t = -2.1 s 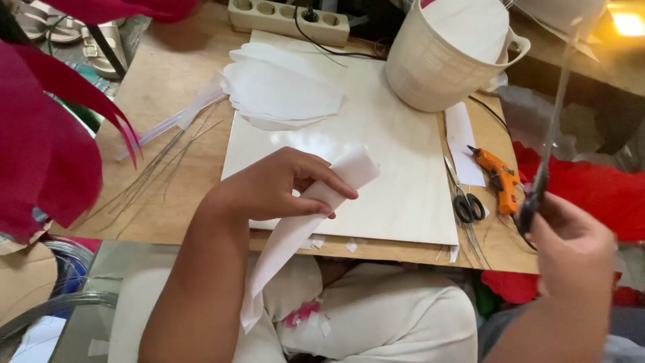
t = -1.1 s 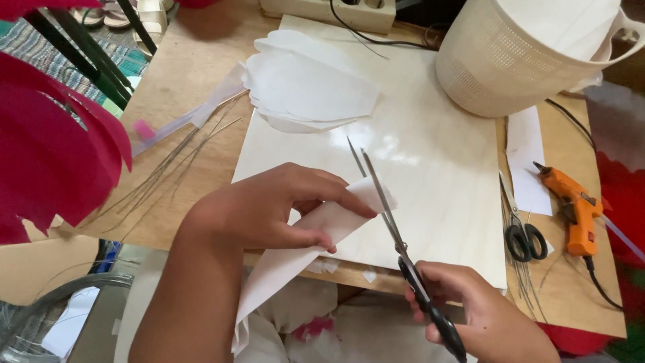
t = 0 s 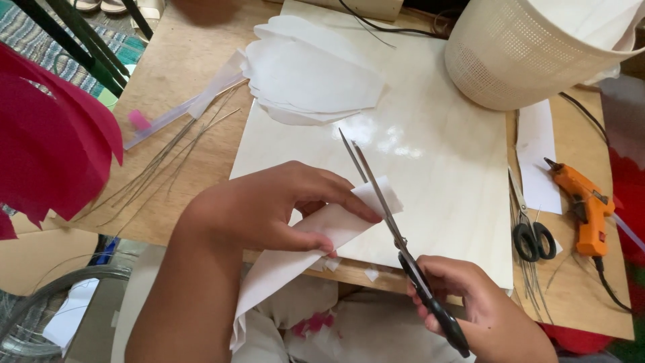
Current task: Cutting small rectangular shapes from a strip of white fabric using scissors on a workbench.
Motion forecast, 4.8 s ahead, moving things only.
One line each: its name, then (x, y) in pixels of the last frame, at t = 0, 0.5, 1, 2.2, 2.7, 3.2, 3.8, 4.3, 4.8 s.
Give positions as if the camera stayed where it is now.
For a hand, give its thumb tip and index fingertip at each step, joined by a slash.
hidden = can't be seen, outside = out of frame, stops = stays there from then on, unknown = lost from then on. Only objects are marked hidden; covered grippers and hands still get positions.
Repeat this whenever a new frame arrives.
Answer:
large black-handled scissors: (399, 242) (403, 244) (403, 245) (399, 241) (431, 221) (453, 206) (465, 199) (454, 211) (436, 244)
folded white fabric strip: (300, 252) (300, 253) (299, 253) (310, 252) (313, 267) (325, 295) (333, 290) (316, 244) (286, 180)
left hand: (341, 252)/(376, 221) (341, 255)/(377, 224) (339, 257)/(375, 223) (348, 259)/(388, 231) (357, 271)/(395, 250) (366, 306)/(412, 294) (376, 300)/(404, 295) (350, 249)/(373, 238) (311, 183)/(344, 178)
right hand: (410, 312)/(407, 304) (413, 311)/(411, 307) (419, 314)/(416, 305) (412, 312)/(413, 310) (440, 294)/(414, 276) (412, 274)/(418, 269) (420, 264)/(429, 258) (461, 295)/(408, 227) (435, 347)/(393, 230)

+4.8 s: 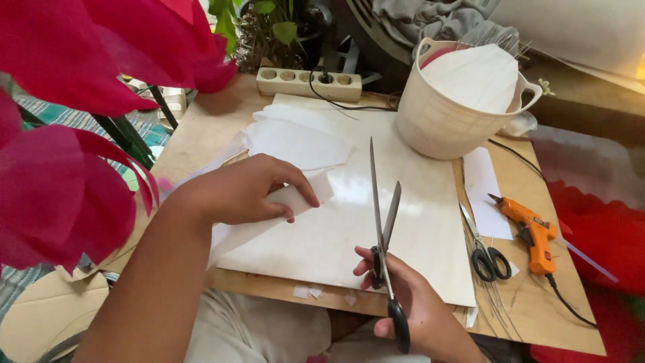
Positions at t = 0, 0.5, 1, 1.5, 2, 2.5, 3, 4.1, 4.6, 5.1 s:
large black-handled scissors: (383, 254) (356, 265) (350, 271) (348, 271) (346, 271) (346, 271) (348, 271) (350, 268) (348, 267) (398, 241)
folded white fabric strip: (270, 214) (286, 214) (283, 227) (290, 235) (289, 239) (290, 239) (289, 239) (294, 242) (292, 241) (321, 285)
left hand: (289, 215)/(314, 210) (305, 228)/(323, 216) (300, 239)/(317, 230) (298, 246)/(322, 239) (296, 251)/(323, 245) (297, 252)/(322, 247) (296, 251)/(322, 246) (302, 256)/(328, 251) (301, 255)/(327, 250) (320, 292)/(348, 295)
right hand: (379, 326)/(357, 251) (362, 331)/(339, 296) (342, 327)/(336, 308) (349, 318)/(340, 308) (351, 320)/(344, 317) (351, 320)/(349, 321) (348, 323)/(351, 324) (348, 321)/(351, 322) (343, 326)/(354, 325) (363, 298)/(373, 285)

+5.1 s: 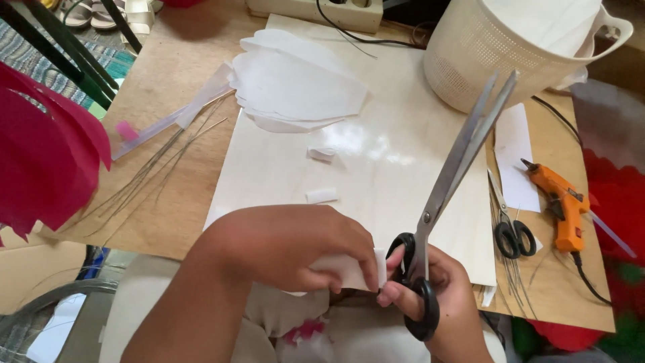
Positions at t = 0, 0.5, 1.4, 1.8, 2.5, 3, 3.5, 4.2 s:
large black-handled scissors: (426, 219) (439, 220) (344, 265) (346, 261) (346, 261) (346, 260) (345, 255) (350, 254)
folded white fabric strip: (333, 270) (338, 272) (285, 218) (288, 222) (283, 218) (282, 217) (287, 225) (291, 232)
left hand: (333, 284)/(371, 291) (338, 277)/(361, 301) (303, 236)/(323, 238) (305, 238)/(324, 245) (304, 238)/(322, 238) (303, 231)/(323, 236) (306, 242)/(328, 246) (312, 251)/(329, 256)
right hand: (381, 285)/(391, 267) (387, 280)/(399, 269) (348, 345)/(337, 324) (351, 334)/(341, 325) (339, 337)/(350, 328) (335, 344)/(356, 329) (358, 335)/(347, 328) (357, 330)/(354, 331)

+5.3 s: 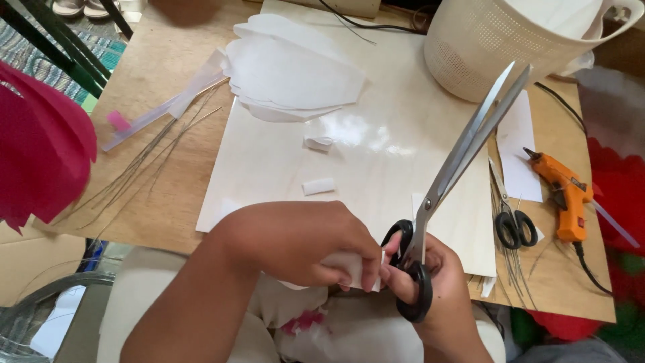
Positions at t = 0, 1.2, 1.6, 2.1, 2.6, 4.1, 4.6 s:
large black-handled scissors: (427, 206) (521, 196) (508, 203) (499, 201) (493, 198) (372, 216) (371, 215)
folded white fabric strip: (338, 268) (356, 179) (361, 193) (328, 188) (319, 193) (268, 183) (266, 182)
left hand: (342, 281)/(367, 292) (191, 174)/(310, 122) (415, 236)/(407, 203) (397, 213)/(391, 218) (391, 208)/(387, 228) (351, 152)/(361, 165) (350, 150)/(359, 174)
right hand: (378, 265)/(388, 253) (466, 226)/(473, 212) (453, 226)/(459, 218) (431, 234)/(440, 222) (425, 234)/(436, 222) (372, 277)/(347, 274) (366, 282)/(349, 278)

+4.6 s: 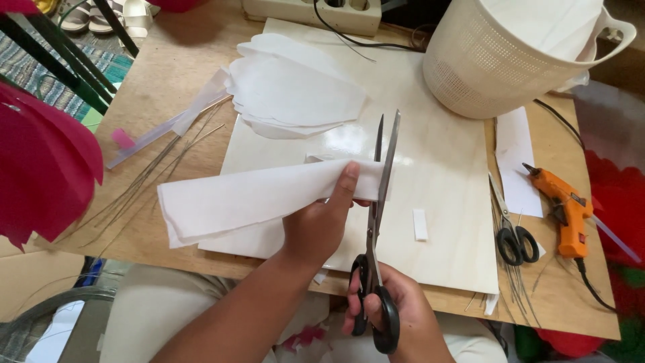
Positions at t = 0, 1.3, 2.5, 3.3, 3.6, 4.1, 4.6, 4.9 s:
large black-handled scissors: (373, 230) (378, 228) (386, 232) (476, 218) (479, 216) (480, 211) (407, 233) (364, 248)
folded white fabric strip: (270, 198) (278, 196) (283, 185) (325, 223) (340, 203) (338, 213) (256, 203) (261, 214)
left hand: (352, 166)/(361, 190) (360, 174)/(368, 196) (366, 183)/(369, 202) (409, 232)/(406, 264) (389, 213)/(395, 227) (399, 222)/(392, 237) (328, 162)/(332, 180) (329, 167)/(337, 170)
right hand: (369, 298)/(352, 293) (367, 290)/(355, 292) (390, 290)/(360, 289) (416, 258)/(423, 252) (420, 258)/(429, 249) (425, 255)/(435, 241) (417, 308)/(363, 263) (373, 321)/(333, 289)

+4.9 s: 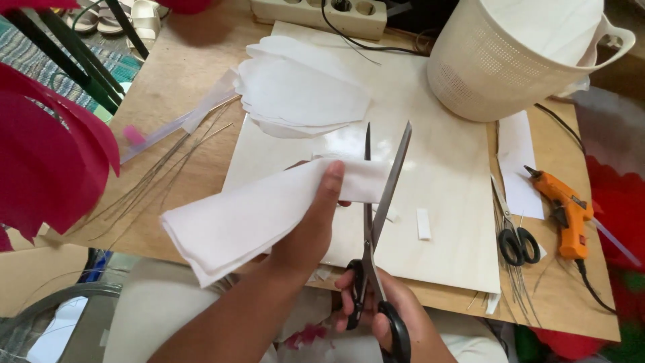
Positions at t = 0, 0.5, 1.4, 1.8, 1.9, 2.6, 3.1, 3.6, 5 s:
large black-handled scissors: (370, 245) (376, 239) (377, 235) (384, 233) (383, 233) (427, 224) (482, 214) (489, 212) (497, 204)
folded white fabric strip: (270, 210) (280, 217) (280, 211) (287, 216) (286, 215) (301, 230) (340, 243) (344, 246) (380, 210)
left hand: (337, 165)/(344, 169) (352, 170)/(358, 197) (353, 168)/(354, 194) (358, 175)/(355, 203) (356, 172)/(357, 196) (380, 188)/(377, 231) (416, 224)/(432, 255) (407, 221)/(415, 231) (341, 168)/(362, 155)
right hand: (379, 314)/(338, 285) (380, 305)/(353, 299) (376, 302)/(355, 300) (381, 300)/(359, 294) (377, 301)/(358, 299) (396, 271)/(386, 258) (423, 259)/(433, 246) (428, 255)/(441, 246) (455, 252)/(458, 241)

